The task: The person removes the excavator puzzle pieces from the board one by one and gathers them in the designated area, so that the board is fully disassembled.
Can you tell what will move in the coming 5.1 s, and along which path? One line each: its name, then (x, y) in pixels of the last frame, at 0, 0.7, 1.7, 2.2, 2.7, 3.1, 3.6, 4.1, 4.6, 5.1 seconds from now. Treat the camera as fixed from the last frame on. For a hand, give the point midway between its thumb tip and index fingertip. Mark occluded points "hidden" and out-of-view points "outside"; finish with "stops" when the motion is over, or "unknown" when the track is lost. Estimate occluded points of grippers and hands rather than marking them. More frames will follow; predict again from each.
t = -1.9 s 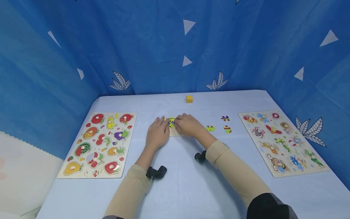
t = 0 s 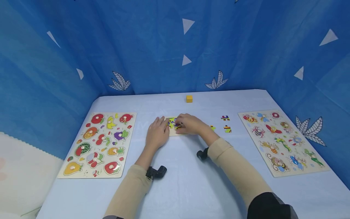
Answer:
purple, red and yellow jigsaw piece: (178, 125) (177, 124) (210, 113) (210, 114) stops
right hand: (175, 128) (173, 127) (207, 113) (209, 115) (209, 115) (206, 116) (183, 120) (172, 124) stops

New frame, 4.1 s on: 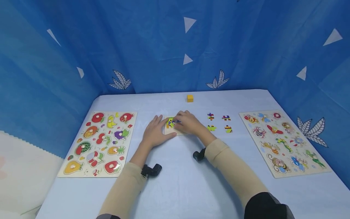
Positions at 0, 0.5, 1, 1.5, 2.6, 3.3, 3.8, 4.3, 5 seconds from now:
yellow-green jigsaw piece with orange tab: (171, 125) (170, 124) (170, 125) (170, 123) (172, 123) (196, 116) (199, 116) (198, 115) hidden
right hand: (173, 124) (170, 125) (171, 125) (171, 125) (170, 126) (194, 117) (198, 117) (192, 116) (180, 121)

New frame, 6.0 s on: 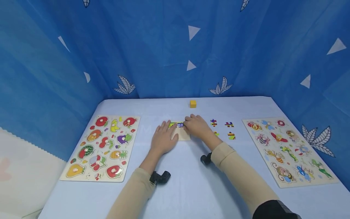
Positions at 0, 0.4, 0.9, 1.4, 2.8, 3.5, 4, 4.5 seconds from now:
green corner jigsaw piece with blue window: (184, 125) (184, 125) (186, 124) (186, 125) (227, 112) (228, 114) stops
right hand: (183, 127) (184, 127) (184, 126) (184, 127) (228, 112) (229, 116) (217, 111) (188, 118)

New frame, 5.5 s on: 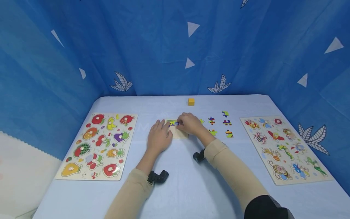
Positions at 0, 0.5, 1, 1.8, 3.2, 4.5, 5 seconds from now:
green and purple edge jigsaw piece: (176, 123) (176, 123) (182, 119) (211, 111) stops
right hand: (176, 125) (176, 124) (183, 119) (213, 110) (206, 109) (170, 124) (170, 124)

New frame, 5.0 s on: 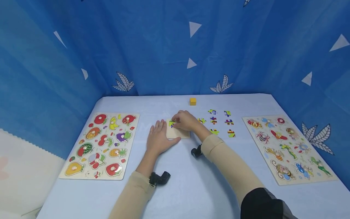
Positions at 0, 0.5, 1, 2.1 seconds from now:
green corner jigsaw piece with purple tab: (172, 123) (173, 123) (174, 121) (185, 114)
right hand: (172, 124) (173, 124) (175, 121) (184, 113)

